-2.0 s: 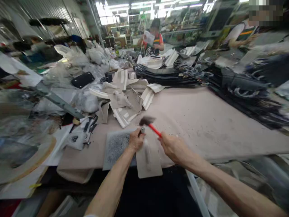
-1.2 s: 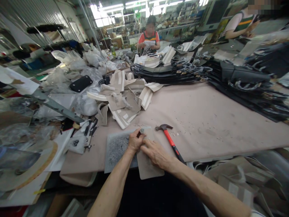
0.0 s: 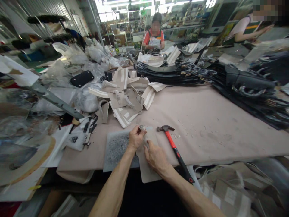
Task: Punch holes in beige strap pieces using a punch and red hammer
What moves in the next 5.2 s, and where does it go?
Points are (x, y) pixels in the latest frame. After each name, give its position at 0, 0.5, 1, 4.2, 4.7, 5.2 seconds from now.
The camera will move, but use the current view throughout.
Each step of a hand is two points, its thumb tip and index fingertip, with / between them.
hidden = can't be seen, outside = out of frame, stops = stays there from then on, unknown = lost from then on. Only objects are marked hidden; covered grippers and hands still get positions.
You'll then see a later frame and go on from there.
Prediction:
beige panel with wrapped handle: (157, 86) (157, 86) (157, 86) hidden (154, 85) (149, 99)
beige panel with wrapped handle: (149, 96) (149, 96) (149, 96) (149, 96) (152, 97) (154, 103)
right hand: (146, 146)/(147, 142) (163, 141)/(166, 138) (168, 146)/(170, 148) unknown

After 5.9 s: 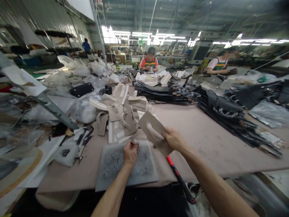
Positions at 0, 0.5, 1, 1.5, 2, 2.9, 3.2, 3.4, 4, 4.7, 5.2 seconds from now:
red and black claw hammer: (174, 169) (174, 169) (174, 169) (174, 169) (172, 165) (171, 140) (163, 153) (168, 152) (175, 161) stops
metal hole punch with white wrap: (134, 143) (136, 142) (136, 140) (138, 143) (139, 143) (140, 145) (140, 146) (140, 145) (133, 140) (140, 142) (141, 144)
beige panel with wrapped handle: (156, 133) (149, 168) (146, 170) (146, 170) (146, 171) (146, 171) (146, 171) (146, 171) (145, 169) (150, 173) (149, 172)
left hand: (138, 143)/(137, 143) (140, 143)/(139, 141) (142, 143)/(140, 141) (142, 145)/(141, 144) (143, 146)/(142, 144) (143, 148)/(143, 147) (142, 149)/(143, 147) (143, 149)/(143, 146) (138, 141)/(136, 142) (145, 144)/(143, 143) (145, 145)/(143, 145)
right hand: (161, 134)/(159, 136) (155, 171)/(157, 159) (152, 172)/(154, 159) (152, 172)/(155, 159) (172, 164)/(175, 161) (166, 143)/(167, 146) (161, 154)/(163, 157) (167, 154)/(169, 158) (146, 167)/(143, 166) (146, 158)/(145, 156) (146, 157)/(145, 154)

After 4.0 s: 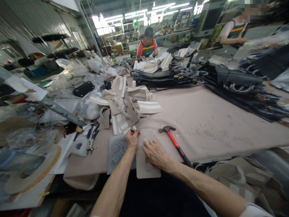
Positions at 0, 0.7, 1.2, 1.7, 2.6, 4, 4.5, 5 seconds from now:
red and black claw hammer: (175, 143) (175, 143) (175, 143) (175, 143) (172, 139) (170, 151) stops
metal hole punch with white wrap: (134, 130) (140, 131) (141, 132) (142, 132) (144, 134) (141, 134) (126, 153) (122, 157)
beige panel with wrapped handle: (148, 154) (153, 157) (152, 156) (151, 156) (152, 157) (152, 155) (114, 203) outside
left hand: (139, 130)/(138, 131) (145, 132)/(143, 131) (145, 133)/(144, 133) (146, 134)/(145, 134) (148, 136)/(148, 135) (144, 134)/(144, 134) (129, 153)/(129, 153) (125, 158)/(120, 158)
right hand: (147, 152)/(145, 151) (147, 144)/(147, 142) (147, 144)/(147, 141) (148, 146)/(147, 142) (168, 136)/(169, 141) (147, 157)/(145, 153) unknown

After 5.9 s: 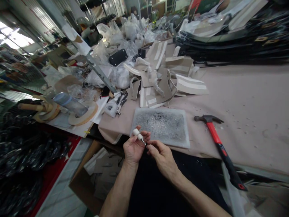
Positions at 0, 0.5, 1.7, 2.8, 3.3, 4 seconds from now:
metal hole punch with white wrap: (139, 136) (135, 138) (129, 143) (134, 140) (119, 112) (107, 99)
left hand: (138, 136)/(140, 127) (136, 140)/(135, 132) (127, 141)/(130, 135) (136, 146)/(133, 133) (113, 114)/(101, 111) (114, 114)/(102, 108)
right hand: (149, 146)/(146, 146) (139, 141)/(138, 147) (132, 149)/(132, 152) (132, 143)/(133, 144) (117, 108)/(120, 110) (104, 100)/(109, 100)

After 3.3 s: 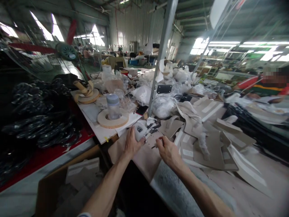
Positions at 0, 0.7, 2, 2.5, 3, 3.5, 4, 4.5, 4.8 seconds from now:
metal hole punch with white wrap: (157, 145) (145, 120) hidden hidden outside (211, 180) (207, 180) stops
beige panel with wrapped handle: (247, 172) (247, 172) (247, 172) (247, 172) (247, 172) (253, 165) (243, 164) outside outside
right hand: (159, 139)/(158, 142) (143, 119)/(146, 121) unknown

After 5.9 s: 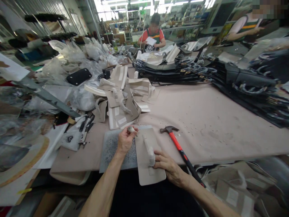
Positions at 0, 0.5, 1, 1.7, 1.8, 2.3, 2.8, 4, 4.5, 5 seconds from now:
red and black claw hammer: (179, 148) (179, 148) (179, 148) (179, 148) (179, 148) (182, 151) (171, 138) (179, 146) stops
metal hole punch with white wrap: (132, 130) (141, 129) (142, 128) (142, 128) (144, 129) (144, 130) (144, 132) (132, 125) (136, 128) (138, 128)
left hand: (137, 131)/(134, 127) (146, 129)/(143, 126) (146, 129)/(144, 127) (146, 130)/(145, 128) (147, 132)/(147, 129) (148, 133)/(148, 132) (148, 134)/(148, 134) (137, 124)/(136, 126) (141, 128)/(140, 127) (143, 128)/(141, 128)
right hand: (160, 168)/(153, 170) (160, 166)/(153, 170) (160, 167)/(153, 170) (160, 167)/(152, 170) (165, 164)/(156, 162) (176, 153)/(177, 153) (168, 138)/(173, 142) (148, 155)/(144, 154) (151, 140)/(151, 136) (140, 147)/(148, 134)

